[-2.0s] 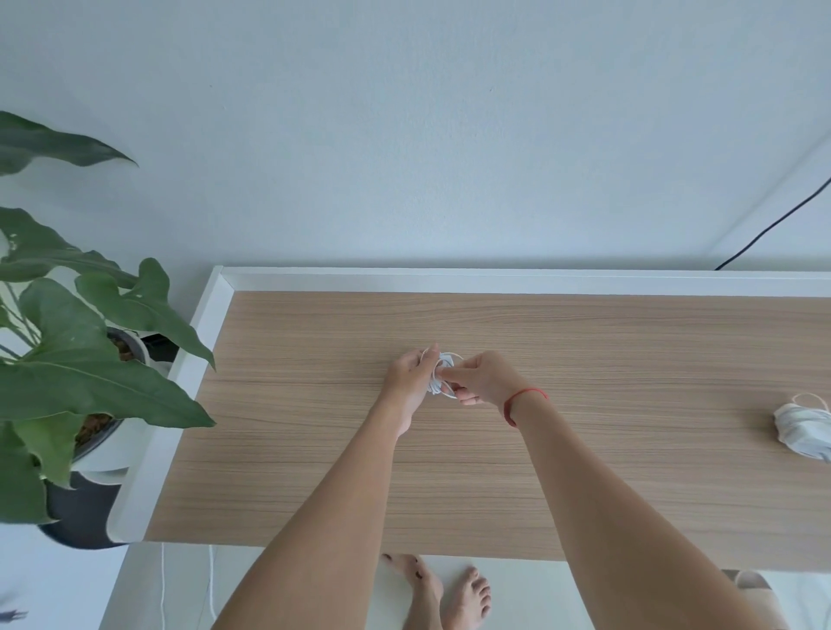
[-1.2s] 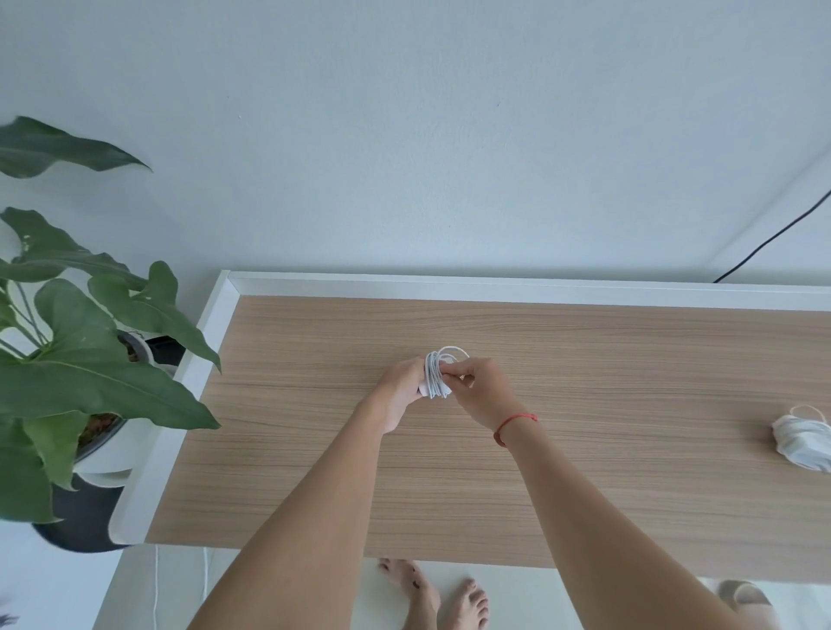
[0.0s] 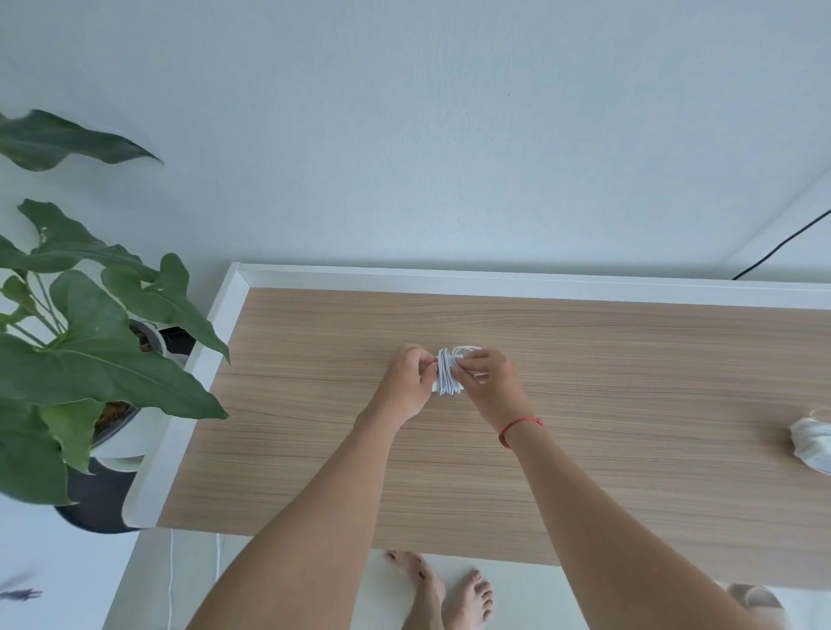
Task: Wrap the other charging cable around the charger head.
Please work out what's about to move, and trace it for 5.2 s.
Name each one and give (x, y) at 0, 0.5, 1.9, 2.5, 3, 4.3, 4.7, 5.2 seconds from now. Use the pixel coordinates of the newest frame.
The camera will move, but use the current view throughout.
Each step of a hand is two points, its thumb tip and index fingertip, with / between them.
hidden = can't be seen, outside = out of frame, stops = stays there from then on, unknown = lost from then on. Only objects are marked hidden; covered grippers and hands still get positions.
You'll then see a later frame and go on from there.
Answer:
left hand: (430, 364)/(434, 364) (430, 363)/(433, 364) (418, 353)/(424, 359) (348, 350)/(357, 348) (397, 324)/(370, 328) (346, 281)/(363, 289) (410, 327)/(385, 308) (456, 353)/(440, 360)
right hand: (453, 367)/(454, 362) (469, 360)/(464, 366) (450, 363)/(463, 364) (457, 364)/(468, 370) (453, 365)/(447, 382) (454, 366)/(445, 380) (456, 363)/(448, 368) (451, 361)/(443, 364)

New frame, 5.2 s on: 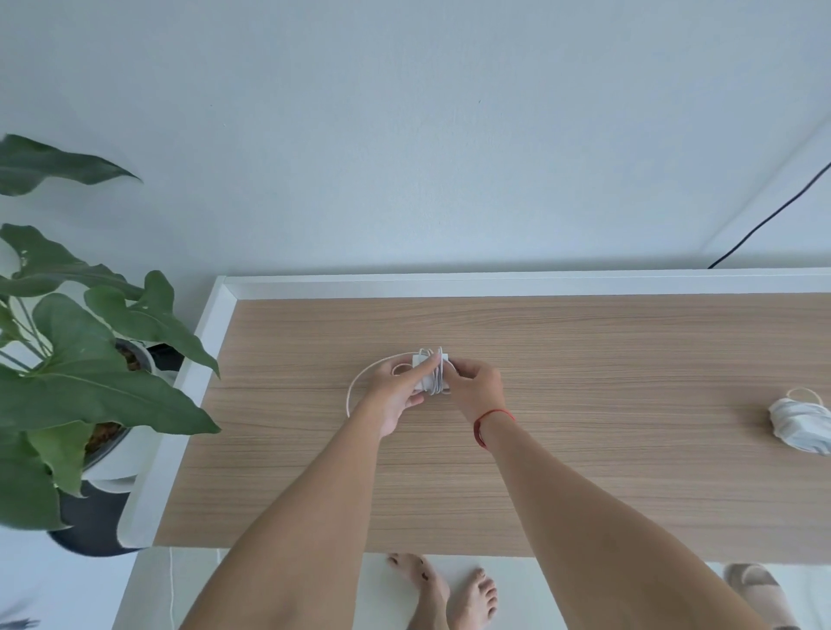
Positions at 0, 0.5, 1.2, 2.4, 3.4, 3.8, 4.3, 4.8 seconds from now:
white charger with wrapped cable: (430, 372) (414, 362) (438, 370) (408, 332) (425, 314) (412, 344) (415, 349) (410, 356)
left hand: (444, 355)/(429, 361) (437, 352)/(417, 351) (458, 365)/(461, 358) (408, 320)/(397, 324) (433, 297)/(425, 307) (413, 332)/(401, 337) (420, 339)/(412, 342) (417, 340)/(411, 357)
right hand: (440, 362)/(432, 366) (460, 346)/(436, 351) (407, 330)/(415, 340) (425, 364)/(440, 377) (440, 319)/(436, 331) (438, 370)/(435, 381) (434, 374)/(432, 369) (420, 355)/(425, 354)

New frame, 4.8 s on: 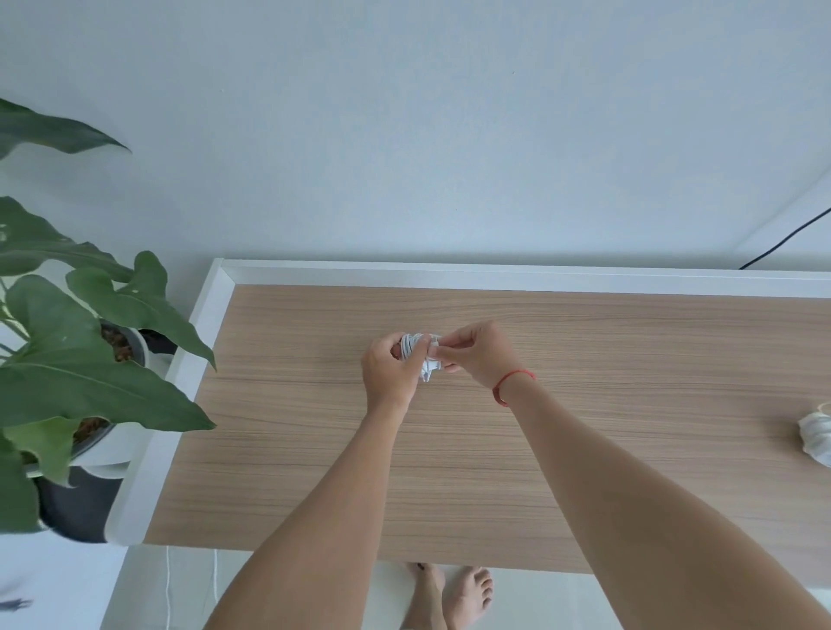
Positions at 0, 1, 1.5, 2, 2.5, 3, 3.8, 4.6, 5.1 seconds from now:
white charger with wrapped cable: (419, 353) (423, 358) (424, 356) (421, 358) (421, 362) (423, 360) (426, 363) (452, 310) (680, 295)
left hand: (426, 337)/(420, 354) (416, 353)/(418, 358) (417, 351)/(419, 355) (422, 348)/(422, 351) (421, 351)/(422, 343) (423, 348)/(422, 342) (417, 367)/(417, 356) (450, 303)/(439, 299) (678, 286)/(649, 275)
right hand: (430, 353)/(435, 352) (453, 377)/(444, 377) (436, 371)/(431, 372) (430, 357)/(426, 361) (429, 362)/(424, 357) (435, 368)/(428, 354) (433, 371)/(435, 346) (452, 315)/(456, 307) (662, 296)/(668, 295)

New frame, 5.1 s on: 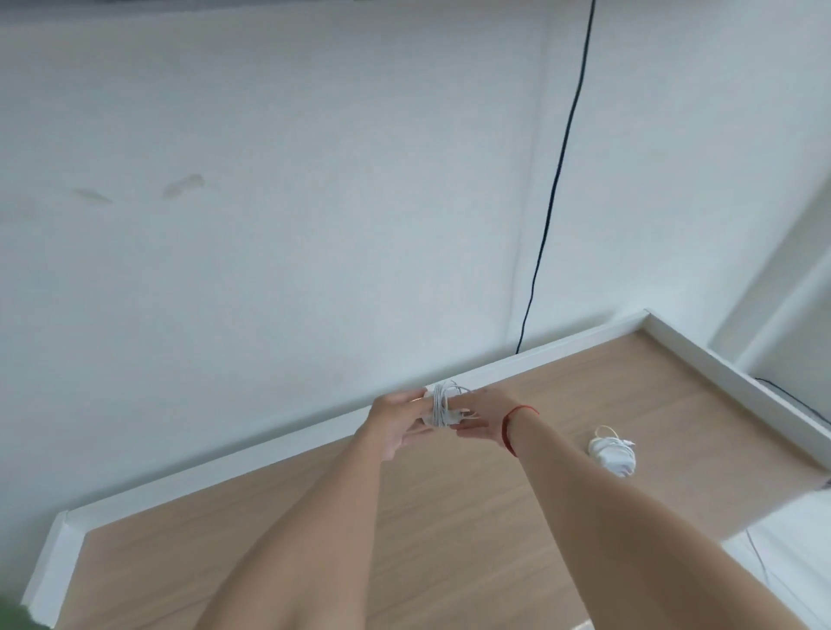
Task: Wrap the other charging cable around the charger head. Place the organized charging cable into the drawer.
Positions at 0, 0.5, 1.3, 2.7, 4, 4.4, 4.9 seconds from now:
white charger with wrapped cable: (441, 405) (568, 451) (575, 471) (584, 473) stops
white drawer with wooden front: hidden (621, 622) (621, 622) (621, 622) (498, 627) outside outside
left hand: (443, 397)/(433, 392) (571, 449)/(551, 437) (570, 471)/(549, 459) outside/(498, 619) outside outside outside
right hand: (440, 406)/(448, 403) (577, 452)/(582, 451) (580, 461)/(597, 476) outside/(553, 603) outside outside outside

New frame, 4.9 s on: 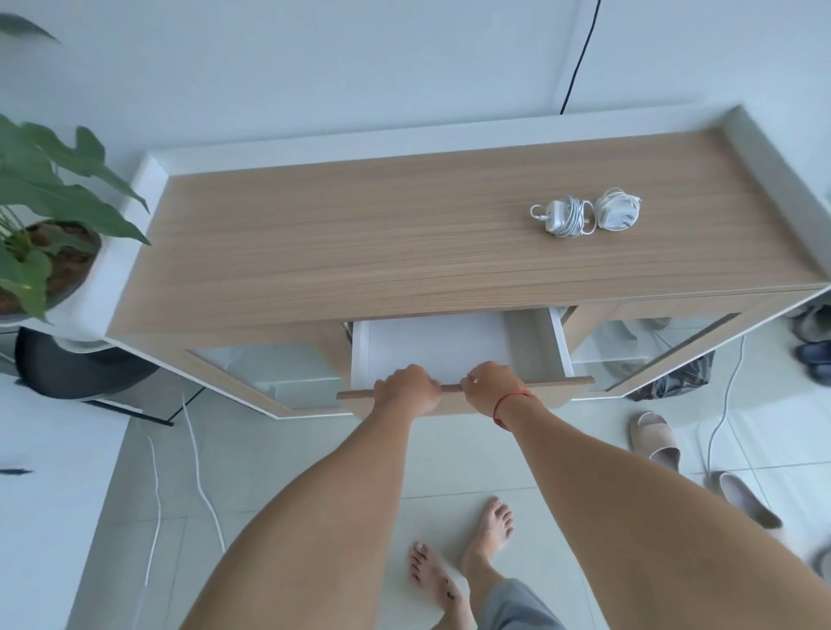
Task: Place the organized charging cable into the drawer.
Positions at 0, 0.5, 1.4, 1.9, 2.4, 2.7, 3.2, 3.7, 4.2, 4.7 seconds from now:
white charger with wrapped cable: (565, 217) (565, 217) (571, 216) (549, 219) (440, 325) (429, 398) (435, 423) (432, 356) hidden hidden
white charger with wrapped cable: (617, 210) (617, 210) (610, 207) (590, 217) (496, 325) (478, 394) (482, 412) (471, 350) hidden hidden
white drawer with wooden front: (461, 368) (468, 408) (468, 408) (468, 408) (468, 408) (468, 408) (468, 408) (459, 357) (455, 334) (449, 331)
left hand: (428, 380)/(423, 392) (467, 287)/(463, 308) (578, 236)/(565, 194) (557, 239)/(542, 213) (455, 351)/(434, 328) (443, 421)/(424, 392) (426, 397)/(412, 400) (449, 356)/(400, 303) (423, 330)/(409, 299) (425, 282)/(410, 266)
right hand: (468, 377)/(471, 388) (512, 308)/(515, 306) (604, 222)/(604, 195) (579, 225)/(582, 212) (484, 339)/(482, 316) (468, 413)/(468, 386) (476, 409)/(487, 410) (457, 365)/(478, 316) (498, 323)/(488, 286) (465, 297)/(461, 271)

